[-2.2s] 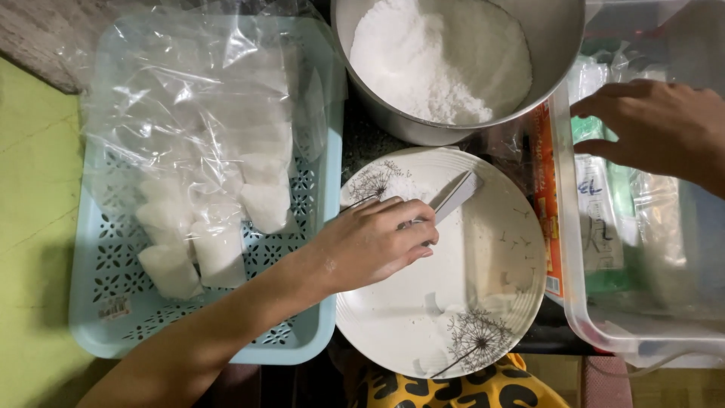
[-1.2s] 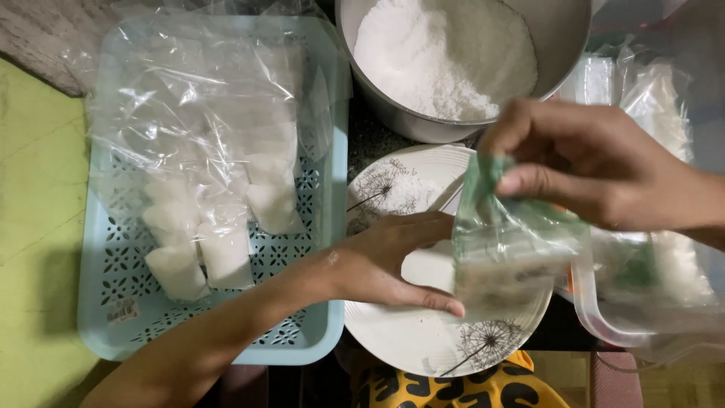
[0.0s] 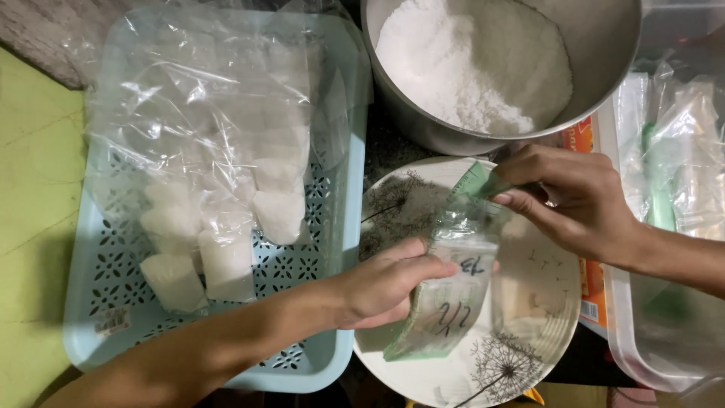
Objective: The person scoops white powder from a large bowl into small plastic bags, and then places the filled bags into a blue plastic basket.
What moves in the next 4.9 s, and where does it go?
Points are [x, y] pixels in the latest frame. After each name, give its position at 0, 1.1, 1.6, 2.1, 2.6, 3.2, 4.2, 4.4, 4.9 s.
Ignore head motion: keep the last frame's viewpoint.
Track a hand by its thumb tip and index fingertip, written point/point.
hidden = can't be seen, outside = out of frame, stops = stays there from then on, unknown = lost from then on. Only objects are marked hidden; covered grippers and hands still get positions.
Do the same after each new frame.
green packet of plastic bags: [447, 272] [433, 273] [436, 265] [435, 253] [433, 253] [434, 255] [424, 265] [416, 252] [430, 243]
left hand: [457, 267]/[451, 259] [464, 255]/[480, 291] [453, 251]/[480, 225] [442, 235]/[466, 243] [437, 218]/[473, 231] [447, 233]/[481, 221] [436, 229]/[477, 248] [426, 218]/[465, 237] [433, 273]/[469, 234]
right hand: [498, 200]/[494, 192] [498, 215]/[521, 192] [533, 188]/[548, 172] [541, 192]/[556, 180] [511, 191]/[518, 168] [490, 221]/[484, 174] [528, 200]/[478, 208] [518, 191]/[472, 196] [501, 228]/[492, 217]

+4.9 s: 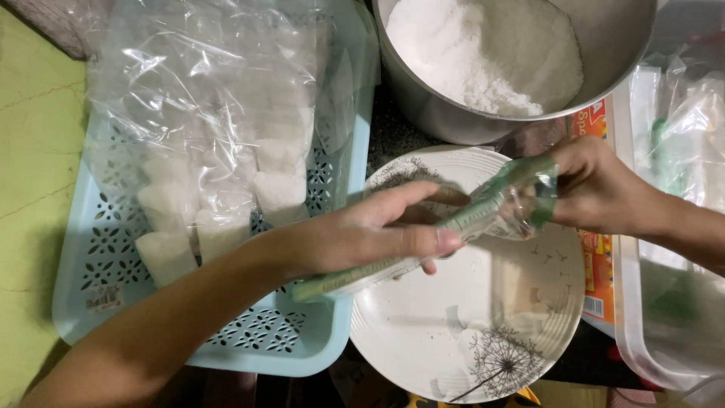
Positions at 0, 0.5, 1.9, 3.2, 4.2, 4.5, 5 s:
green packet of plastic bags: [436, 232] [431, 224] [360, 168] [417, 173] [432, 238] [434, 243] [431, 244]
left hand: [443, 250]/[479, 220] [432, 281]/[458, 165] [339, 224]/[376, 121] [374, 240]/[415, 129] [398, 289]/[448, 192] [405, 290]/[456, 198] [406, 292]/[453, 203]
right hand: [510, 218]/[501, 207] [499, 214]/[489, 220] [544, 230]/[476, 239] [519, 216]/[507, 217] [495, 244]/[494, 239] [505, 247]/[497, 241] [471, 263]/[465, 249]

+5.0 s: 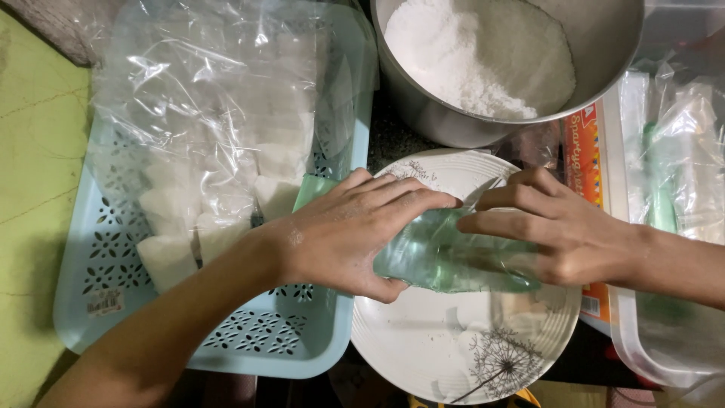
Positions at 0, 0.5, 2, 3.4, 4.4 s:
green packet of plastic bags: [431, 244] [430, 246] [430, 261] [441, 270] [425, 244]
left hand: [407, 290]/[452, 203] [407, 292]/[454, 208] [420, 304]/[445, 218] [419, 311]/[453, 231] [391, 293]/[436, 194]
right hand: [470, 261]/[464, 248] [473, 264]/[471, 253] [469, 264]/[458, 245] [488, 272]/[456, 254] [467, 241]/[518, 258]

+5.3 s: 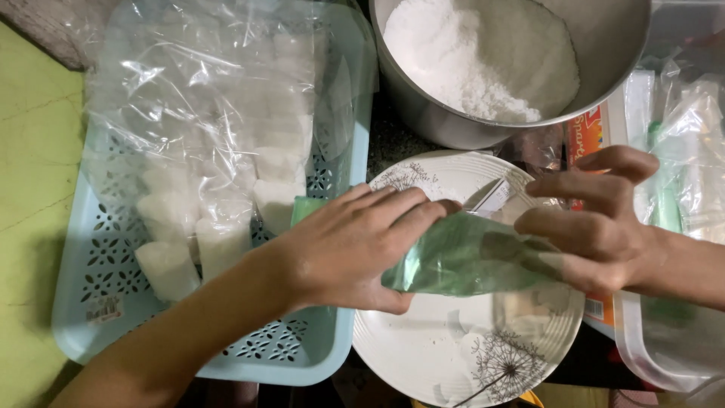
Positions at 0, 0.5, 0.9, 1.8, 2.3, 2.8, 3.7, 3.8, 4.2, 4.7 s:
green packet of plastic bags: [442, 249] [426, 241] [418, 248] [409, 205] [406, 208] [388, 202] [324, 102] [322, 87] [338, 91] [428, 197]
small clear plastic bag: hidden hidden hidden [541, 194] [525, 204] [507, 189] [465, 215] [464, 222] [477, 253] [477, 253]
left hand: [411, 306]/[444, 208] [400, 292]/[435, 192] [430, 309]/[449, 212] [388, 259]/[416, 164] [386, 259]/[415, 166] [357, 257]/[392, 157] [319, 163]/[306, 55] [316, 149]/[285, 40] [341, 140]/[310, 46] [411, 253]/[413, 154]
right hand: [501, 238]/[531, 252] [522, 230]/[545, 258] [473, 253]/[488, 253] [565, 209]/[534, 189] [498, 216]/[538, 191] [544, 212]/[556, 236] [569, 260]/[547, 261] [567, 253]/[542, 254] [583, 248]/[549, 239] [523, 239]/[537, 223]

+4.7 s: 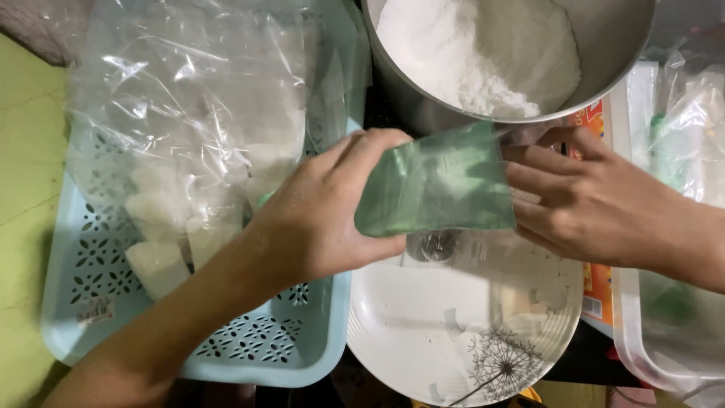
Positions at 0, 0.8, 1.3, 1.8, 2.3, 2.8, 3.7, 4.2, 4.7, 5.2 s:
green packet of plastic bags: [419, 187] [425, 229] [435, 219] [433, 241] [464, 245] [718, 205] [636, 172] stops
small clear plastic bag: [453, 244] [453, 244] [453, 244] [453, 244] [453, 244] [453, 244] [471, 241] [431, 235] [439, 231] [447, 235]
left hand: [403, 245]/[405, 143] [421, 282]/[430, 174] [408, 265]/[440, 164] [426, 280]/[456, 182] [450, 280]/[461, 177] [431, 235]/[437, 204] [427, 228]/[428, 224] [415, 202]/[417, 200] [423, 230]/[429, 169] [446, 256]/[467, 179]
right hand: [519, 229]/[534, 213] [493, 233]/[501, 142] [512, 196]/[500, 199] [482, 249]/[490, 235] [504, 236]/[489, 238] [719, 147]/[665, 142] [498, 219]/[479, 203] [463, 228]/[425, 198] [470, 209]/[435, 173] [478, 226]/[463, 221]

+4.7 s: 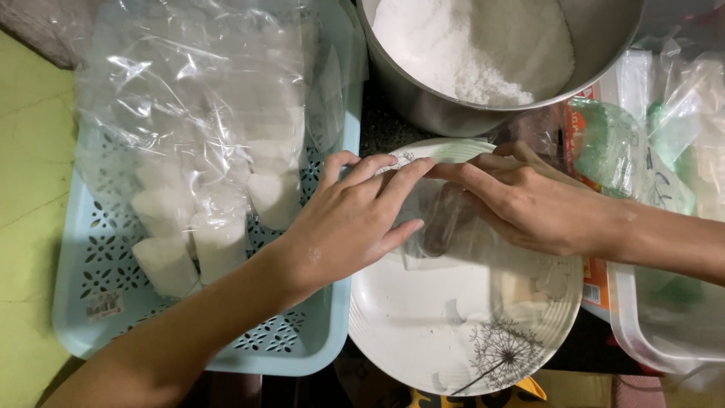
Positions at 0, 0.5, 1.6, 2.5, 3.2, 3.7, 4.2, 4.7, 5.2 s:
small clear plastic bag: [436, 221] [444, 224] [428, 226] [452, 266] [448, 267] [449, 267] [426, 282] [426, 279] [440, 261]
left hand: [421, 222]/[425, 161] [444, 246]/[461, 168] [419, 172]/[395, 114] [449, 241]/[452, 162] [435, 217]/[450, 164] [460, 227]/[448, 160] [454, 231]/[451, 169] [448, 201]/[458, 160] [446, 207]/[459, 166]
right hand: [467, 199]/[431, 165] [474, 215]/[459, 209] [463, 203]/[467, 168] [459, 212]/[463, 203] [460, 198]/[452, 189] [465, 192]/[454, 187] [471, 189]/[464, 185] [465, 185]/[462, 168] [472, 186]/[460, 187]

